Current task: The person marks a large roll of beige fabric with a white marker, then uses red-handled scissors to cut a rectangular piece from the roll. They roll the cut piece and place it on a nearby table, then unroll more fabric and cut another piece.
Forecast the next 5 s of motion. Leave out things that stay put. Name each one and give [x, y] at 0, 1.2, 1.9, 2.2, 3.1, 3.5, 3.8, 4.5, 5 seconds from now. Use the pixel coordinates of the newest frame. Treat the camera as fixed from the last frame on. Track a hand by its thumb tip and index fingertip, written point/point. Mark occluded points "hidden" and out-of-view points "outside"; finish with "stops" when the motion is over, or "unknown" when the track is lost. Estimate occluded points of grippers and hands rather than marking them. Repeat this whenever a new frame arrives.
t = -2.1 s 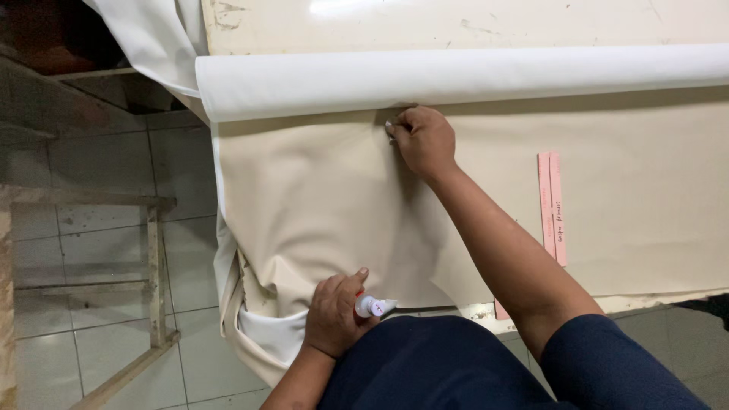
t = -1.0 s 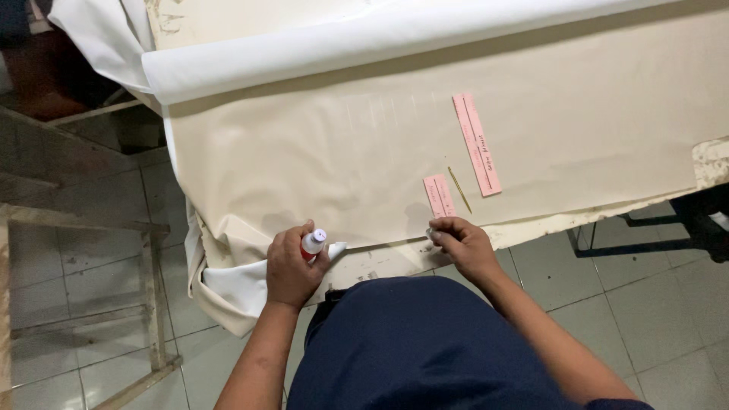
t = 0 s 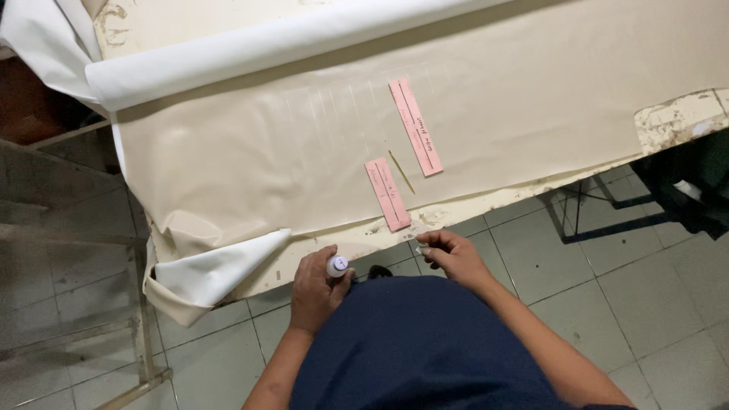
small white bottle with red label: [337, 266] [242, 200] [253, 182] [253, 182] [252, 182] [250, 182] [249, 182] [219, 151] [218, 149]
small crumpled white wad: [421, 247] [420, 188] [406, 159] [408, 159] [414, 159] [406, 157] [417, 130] [420, 95] [420, 95]
thin gold marking pen: [401, 172] [401, 172] [401, 172] [401, 172] [401, 172] [401, 172] [401, 172] [391, 161] [389, 158]
left hand: [353, 272]/[334, 250] [256, 204]/[234, 184] [268, 181]/[245, 160] [270, 182]/[246, 160] [266, 182]/[244, 160] [264, 184]/[242, 162] [264, 181]/[240, 161] [235, 151]/[208, 134] [235, 164]/[202, 138]
right hand: [423, 249]/[417, 239] [406, 189]/[412, 179] [396, 153]/[399, 148] [396, 153]/[400, 150] [406, 151]/[405, 148] [395, 150]/[397, 147] [395, 139]/[403, 125] [387, 176]/[386, 152] [387, 176]/[387, 151]

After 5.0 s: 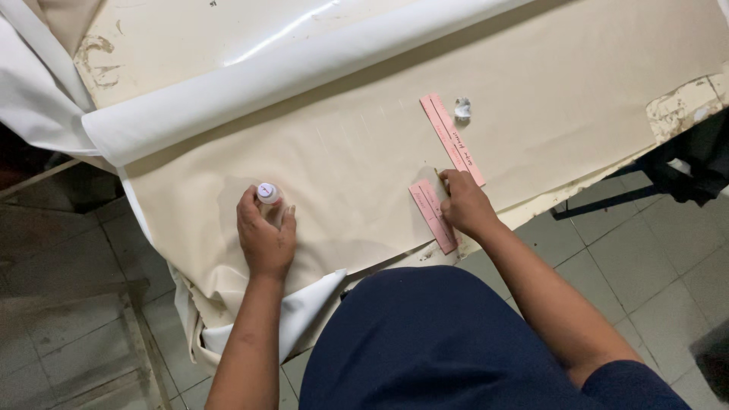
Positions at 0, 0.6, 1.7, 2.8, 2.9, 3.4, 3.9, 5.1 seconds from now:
small white bottle with red label: [268, 196] [270, 191] [270, 191] [270, 191] [270, 191] [270, 191] [269, 204] outside
small crumpled white wad: [462, 110] [462, 110] [462, 110] [462, 119] [460, 123] [438, 217] [446, 243] hidden
long pink pattern strip: [452, 140] [452, 140] [452, 140] [432, 80] [434, 81] [407, 173] [426, 194] [159, 400]
short pink pattern strip: [433, 216] [433, 216] [426, 198] [465, 91] [468, 92] [441, 183] [460, 214] [203, 384]
thin gold marking pen: [440, 179] [442, 179] [453, 209] [483, 98] [488, 102] [467, 193] [483, 230] [225, 369]
left hand: [291, 210]/[253, 188] [355, 281]/[341, 255] [380, 273]/[358, 250] [377, 272]/[355, 251] [377, 274]/[354, 253] [305, 206]/[223, 204] [295, 195]/[274, 184] outside
right hand: [447, 201]/[443, 175] [449, 198]/[447, 173] [452, 219]/[456, 215] [477, 111]/[476, 104] [472, 108]/[467, 108] [459, 212]/[453, 209] [469, 242]/[463, 237] outside

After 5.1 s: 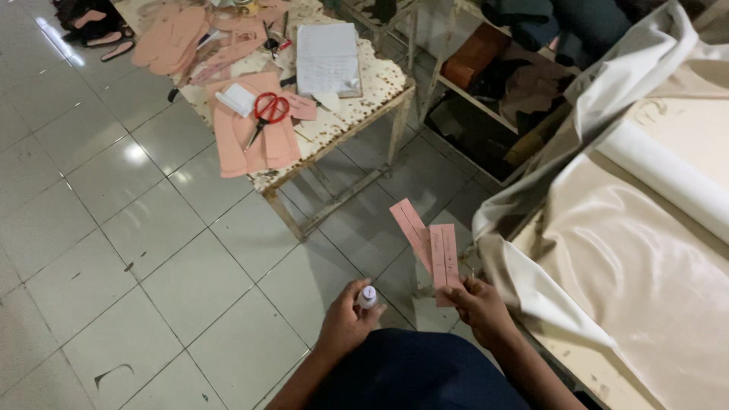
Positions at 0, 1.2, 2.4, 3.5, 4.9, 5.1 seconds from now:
small white bottle with red label: [367, 298] [308, 120] [312, 116] hidden hidden hidden
long pink pattern strip: [416, 236] [312, 105] [312, 105] hidden hidden hidden
short pink pattern strip: [445, 264] [309, 111] [309, 111] hidden hidden hidden
thin gold marking pen: [472, 278] [347, 85] hidden hidden hidden hidden
red-handled scissors: [265, 116] [265, 116] [256, 91] outside [567, 405] [566, 407]
roll of beige fabric with white backing: [644, 262] [644, 262] [644, 262] outside [713, 330] [708, 332]
left hand: [383, 308]/[369, 283] [318, 119]/[309, 113] [266, 112]/[266, 117] [605, 367]/[636, 349] [589, 347]/[614, 345] [605, 350]/[605, 340]
right hand: [449, 287]/[446, 283] [339, 81]/[341, 77] [377, 137]/[381, 139] outside [577, 400]/[555, 402] [576, 401]/[552, 404]

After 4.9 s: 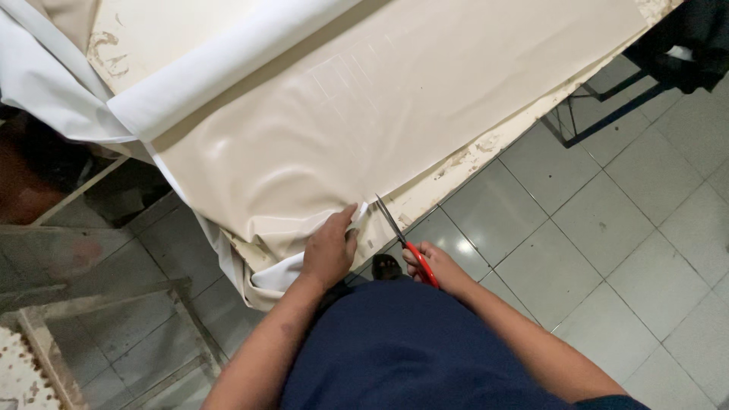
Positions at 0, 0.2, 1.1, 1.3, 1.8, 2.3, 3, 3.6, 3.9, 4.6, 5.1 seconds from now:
red-handled scissors: [408, 245] [409, 247] [394, 237] [392, 235] [393, 235] [384, 222] [383, 221] [382, 225] [383, 230] [340, 219] [337, 212]
roll of beige fabric with white backing: [347, 120] [351, 118] [352, 122] [349, 121] [349, 121] [347, 119] [344, 117] [347, 115] [353, 109] [327, 119] [347, 106]
left hand: [355, 233]/[355, 208] [360, 214]/[353, 203] [365, 221]/[362, 211] [364, 222]/[362, 212] [364, 223]/[364, 212] [361, 226]/[361, 214] [346, 248]/[346, 225] [325, 268]/[321, 255] [294, 254]/[290, 232] [261, 220]/[279, 205] [262, 215]/[284, 206]
right hand: [401, 248]/[404, 256] [402, 250]/[405, 260] [389, 240]/[391, 245] [388, 238]/[390, 244] [386, 239]/[389, 247] [377, 224]/[382, 234] [375, 225]/[384, 235] [377, 229]/[384, 237] [378, 238]/[386, 244] [343, 215]/[328, 212] [339, 204]/[324, 198]

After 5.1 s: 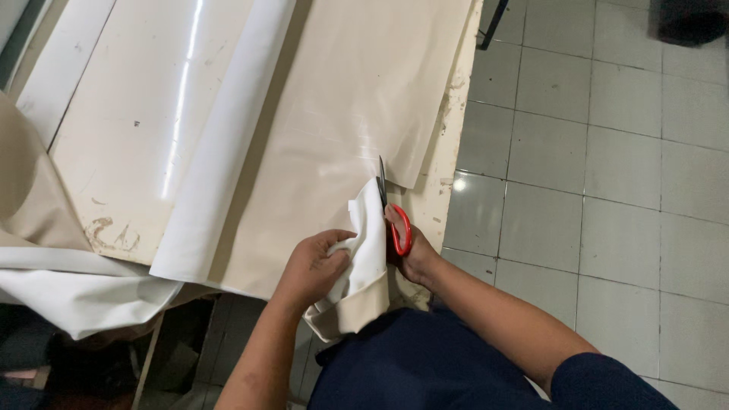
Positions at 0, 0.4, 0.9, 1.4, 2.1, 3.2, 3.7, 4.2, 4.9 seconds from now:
red-handled scissors: [391, 213] [394, 216] [386, 210] [385, 211] [396, 216] [419, 190] [404, 190] [394, 189] [324, 166]
roll of beige fabric with white backing: [336, 128] [332, 128] [333, 130] [334, 130] [335, 130] [338, 140] [333, 134] [328, 128] [333, 110]
left hand: [344, 257]/[352, 238] [329, 250]/[335, 237] [326, 250]/[337, 237] [328, 250]/[339, 238] [334, 255]/[343, 244] [391, 278]/[380, 257] [394, 278]/[383, 257] [398, 286]/[388, 262] [387, 323]/[373, 293]
right hand: [390, 205]/[370, 212] [394, 208]/[374, 218] [386, 201]/[357, 219] [384, 202]/[355, 220] [400, 209]/[381, 215] [420, 192]/[425, 200] [408, 194]/[411, 202] [396, 195]/[404, 201] [318, 172]/[333, 179]

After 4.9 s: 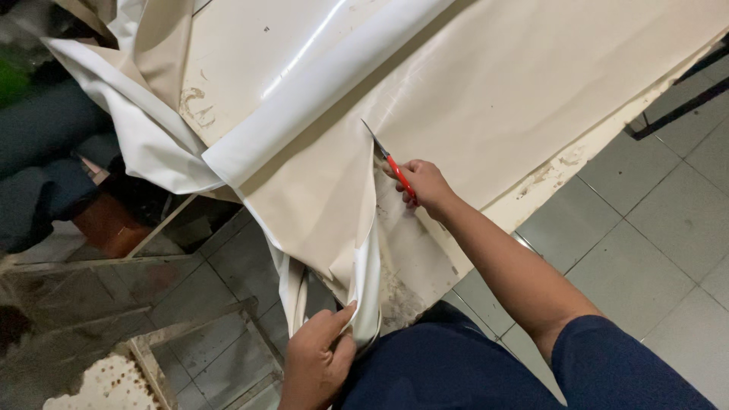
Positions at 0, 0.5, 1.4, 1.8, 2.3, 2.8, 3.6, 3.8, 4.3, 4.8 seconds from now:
red-handled scissors: [391, 163] [387, 160] [368, 205] [367, 171] [393, 159] [395, 163] [389, 171] [356, 182] [352, 144] [351, 138]
roll of beige fabric with white backing: [427, 120] [417, 114] [358, 114] [353, 87] [381, 84] [369, 79] [366, 76] [354, 69] [354, 67] [367, 73]
left hand: [347, 334]/[352, 300] [295, 332]/[301, 301] [150, 214]/[154, 193] [116, 162]/[125, 144] [116, 146]/[129, 136] [115, 147]/[127, 133] [112, 130]/[123, 115] [92, 114]/[99, 88] [89, 102]/[113, 87] [86, 100]/[113, 87]
right hand: [381, 165]/[392, 178] [377, 162]/[390, 176] [373, 192]/[360, 214] [366, 158]/[361, 182] [390, 156]/[390, 175] [389, 164]/[395, 180] [378, 173]/[386, 187] [355, 174]/[343, 190] [356, 139]/[343, 145] [351, 132]/[341, 149]

